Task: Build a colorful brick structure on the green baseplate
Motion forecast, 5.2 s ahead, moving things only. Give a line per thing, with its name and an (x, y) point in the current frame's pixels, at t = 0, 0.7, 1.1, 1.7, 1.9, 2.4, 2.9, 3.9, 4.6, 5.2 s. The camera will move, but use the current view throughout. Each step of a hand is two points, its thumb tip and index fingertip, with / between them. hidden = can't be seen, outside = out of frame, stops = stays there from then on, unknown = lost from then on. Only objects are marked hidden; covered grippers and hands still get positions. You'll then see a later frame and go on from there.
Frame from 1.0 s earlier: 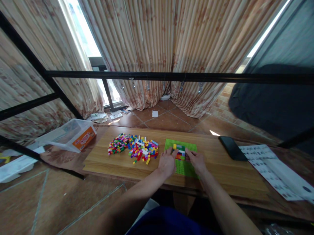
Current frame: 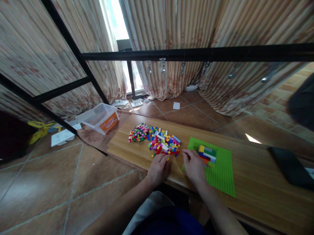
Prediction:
long light blue brick: (177, 139) (176, 139) (184, 156) (211, 187) (214, 184) (216, 165) (207, 155) stops
left hand: (167, 162)/(170, 156) (168, 162)/(171, 157) (166, 162)/(171, 157) (157, 138)/(162, 135) (158, 138)/(162, 138) (162, 137)/(164, 137) (197, 151)/(196, 147) (202, 151)/(200, 150) stops
right hand: (185, 153)/(181, 152) (179, 140)/(175, 140) (190, 158)/(184, 156) (219, 191)/(215, 189) (221, 189)/(218, 187) (222, 170)/(218, 168) (214, 158)/(210, 157) (213, 156)/(211, 156) stops

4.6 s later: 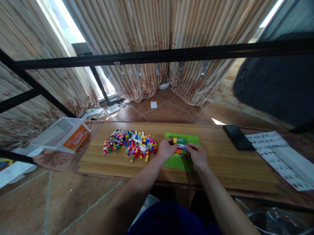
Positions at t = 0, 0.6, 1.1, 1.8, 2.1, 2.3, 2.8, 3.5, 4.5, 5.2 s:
long white brick: hidden hidden hidden hidden hidden hidden (137, 139) (181, 153) (182, 147) (182, 147)
left hand: (178, 145)/(175, 143) (177, 144)/(175, 142) (147, 155)/(149, 151) (135, 146)/(137, 141) (136, 143)/(138, 142) (136, 143)/(138, 143) (135, 141)/(139, 142) (178, 154)/(180, 156) (175, 147)/(174, 146) (176, 145)/(174, 146)

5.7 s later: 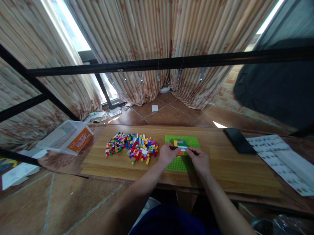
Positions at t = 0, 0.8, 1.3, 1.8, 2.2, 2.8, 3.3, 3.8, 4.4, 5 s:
long red brick: hidden hidden (155, 155) (155, 155) (158, 155) (177, 162) (181, 152) (182, 151) stops
left hand: (179, 149)/(175, 148) (179, 149)/(174, 147) (156, 165)/(158, 161) (147, 168)/(151, 163) (147, 166)/(150, 160) (175, 163)/(178, 162) (174, 151)/(175, 148) (177, 150)/(175, 147) (178, 150)/(175, 148) (170, 151)/(171, 149)
right hand: (186, 149)/(187, 149) (185, 149)/(187, 150) (179, 157)/(178, 156) (159, 155)/(156, 154) (163, 156)/(161, 157) (181, 162)/(179, 161) (187, 152)/(185, 152) (186, 151)/(186, 151) (185, 150)/(187, 150) (195, 151)/(196, 153)

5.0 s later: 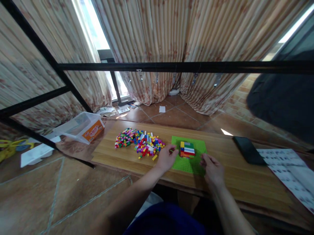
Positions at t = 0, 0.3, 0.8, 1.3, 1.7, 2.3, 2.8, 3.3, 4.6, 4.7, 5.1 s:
long white brick: hidden hidden (140, 140) (140, 140) (140, 140) (142, 139) (156, 145) (191, 156) (189, 155) (189, 155) (191, 158)
left hand: (176, 151)/(177, 149) (160, 164)/(162, 162) (153, 164)/(154, 160) (151, 158)/(153, 155) (147, 148)/(150, 149) (146, 149)/(150, 148) (153, 146)/(156, 147) (187, 158)/(188, 159) (183, 152)/(181, 147) (183, 152)/(181, 147) (178, 152)/(178, 149)
right hand: (202, 154)/(201, 156) (195, 161)/(194, 163) (178, 168)/(178, 169) (178, 169)/(178, 170) (179, 168)/(178, 169) (179, 168)/(178, 169) (180, 166)/(178, 167) (196, 158)/(195, 157) (193, 154)/(193, 156) (193, 154)/(193, 156) (203, 157)/(200, 159)

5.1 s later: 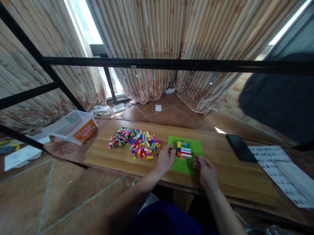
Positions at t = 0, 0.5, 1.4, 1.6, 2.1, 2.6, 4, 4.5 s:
long red brick: (138, 140) (138, 140) (134, 139) (138, 140) (147, 141) (175, 150) (180, 151) (180, 150)
left hand: (174, 151)/(174, 148) (159, 169)/(162, 164) (137, 142)/(136, 139) (139, 143)/(139, 142) (148, 143)/(149, 144) (173, 152)/(176, 151) (179, 156)/(181, 151) (180, 153)/(180, 151)
right hand: (198, 156)/(195, 157) (183, 166)/(182, 164) (175, 171)/(176, 169) (175, 171)/(176, 169) (175, 169)/(175, 168) stops

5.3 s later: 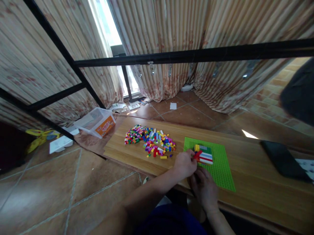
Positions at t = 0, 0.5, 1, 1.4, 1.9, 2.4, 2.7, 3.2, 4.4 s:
long red brick: (197, 155) (179, 151) (179, 151) (178, 151) (173, 151) stops
yellow brick: (163, 157) (163, 157) (163, 157) (163, 157) (163, 157) (163, 158) (165, 163) (180, 166) (198, 154)
left hand: (194, 160)/(195, 157) (174, 159)/(177, 159) (166, 158)/(169, 157) (166, 162)/(170, 162) (151, 162)/(153, 160) (155, 161)/(156, 158) (162, 163)/(164, 162) (178, 168)/(180, 168) (199, 158)/(197, 158)
right hand: (192, 174)/(191, 172) (191, 173)/(191, 172) (190, 169)/(188, 168) (178, 154)/(176, 152) (173, 156)/(172, 155) (166, 159)/(164, 158) (167, 164)/(165, 164) (190, 171)/(186, 167) (232, 181)/(231, 178)

